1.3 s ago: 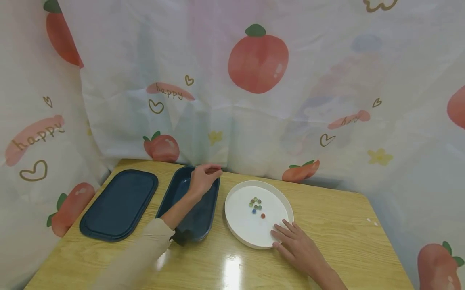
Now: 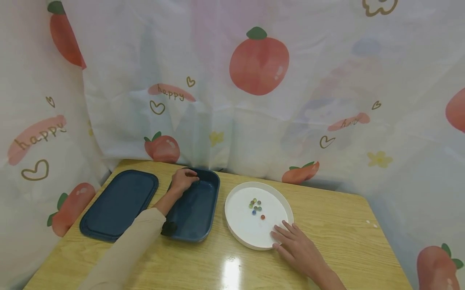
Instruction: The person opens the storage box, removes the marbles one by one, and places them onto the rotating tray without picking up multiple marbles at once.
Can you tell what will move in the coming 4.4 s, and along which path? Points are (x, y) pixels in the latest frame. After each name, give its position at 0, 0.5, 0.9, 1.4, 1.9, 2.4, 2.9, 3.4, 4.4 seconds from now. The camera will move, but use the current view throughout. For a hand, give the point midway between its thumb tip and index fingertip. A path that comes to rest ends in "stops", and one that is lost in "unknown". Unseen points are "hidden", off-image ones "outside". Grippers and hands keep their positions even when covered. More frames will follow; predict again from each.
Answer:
small glass marble: hidden hidden (197, 181) (198, 181) (201, 170) (213, 166) (235, 175) (251, 182) (257, 190)
left hand: (207, 177) (207, 181) (207, 182) (206, 180) (210, 171) (222, 167) (243, 175) (259, 182) (265, 190)

